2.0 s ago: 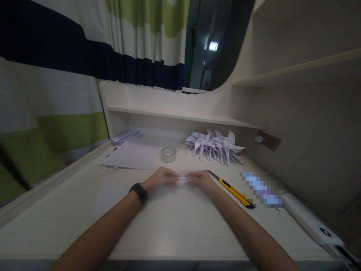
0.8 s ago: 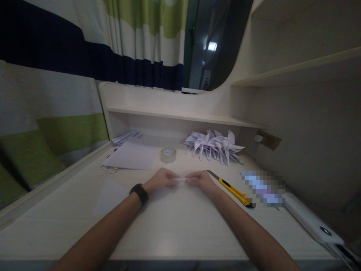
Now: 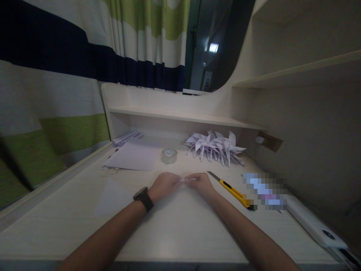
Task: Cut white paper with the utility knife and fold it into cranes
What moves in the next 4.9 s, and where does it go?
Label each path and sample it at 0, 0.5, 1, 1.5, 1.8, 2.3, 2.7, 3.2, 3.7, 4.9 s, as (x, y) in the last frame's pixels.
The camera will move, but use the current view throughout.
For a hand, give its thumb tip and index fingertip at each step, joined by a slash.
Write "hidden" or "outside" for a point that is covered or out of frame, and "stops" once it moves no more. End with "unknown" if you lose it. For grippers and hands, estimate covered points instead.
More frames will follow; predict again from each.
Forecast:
white paper strip: (184, 180) (183, 179) (184, 180) (184, 181) (185, 182) (184, 182) (184, 183) (184, 182) (185, 182) (157, 153)
yellow utility knife: (234, 192) (234, 192) (234, 192) (234, 192) (234, 192) (234, 192) (234, 192) (234, 192) (234, 192) (220, 182)
left hand: (183, 181)/(181, 185) (178, 182)/(179, 183) (178, 185)/(180, 186) (178, 186)/(179, 187) (179, 186)/(181, 188) (178, 186)/(179, 189) (180, 188)/(178, 190) (180, 187)/(179, 188) (179, 187)/(179, 187) (159, 155)/(156, 157)
right hand: (185, 181)/(185, 181) (188, 181)/(184, 181) (188, 185)/(189, 188) (189, 185)/(190, 188) (188, 186)/(190, 188) (187, 186)/(190, 188) (187, 188)/(188, 189) (187, 187)/(188, 188) (188, 188)/(188, 188) (226, 188)/(229, 191)

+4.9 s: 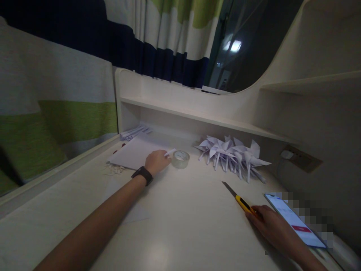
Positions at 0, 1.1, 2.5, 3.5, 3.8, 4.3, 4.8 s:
white paper strip: (168, 154) (170, 151) (169, 150) (156, 144) (167, 139) (189, 168) (190, 182)
yellow utility knife: (244, 204) (185, 169) (183, 156) (187, 157) (207, 175) (222, 189) (237, 203)
left hand: (170, 158)/(166, 159) (171, 154)/(169, 156) (167, 155)/(167, 153) (162, 150)/(159, 146) (174, 147)/(172, 141) (203, 180)/(198, 170) (204, 193)/(198, 182)
right hand: (249, 211)/(250, 213) (195, 177)/(192, 169) (189, 162)/(187, 156) (189, 161)/(188, 158) (210, 179)/(209, 178) (219, 192)/(218, 187) (203, 189)/(202, 191)

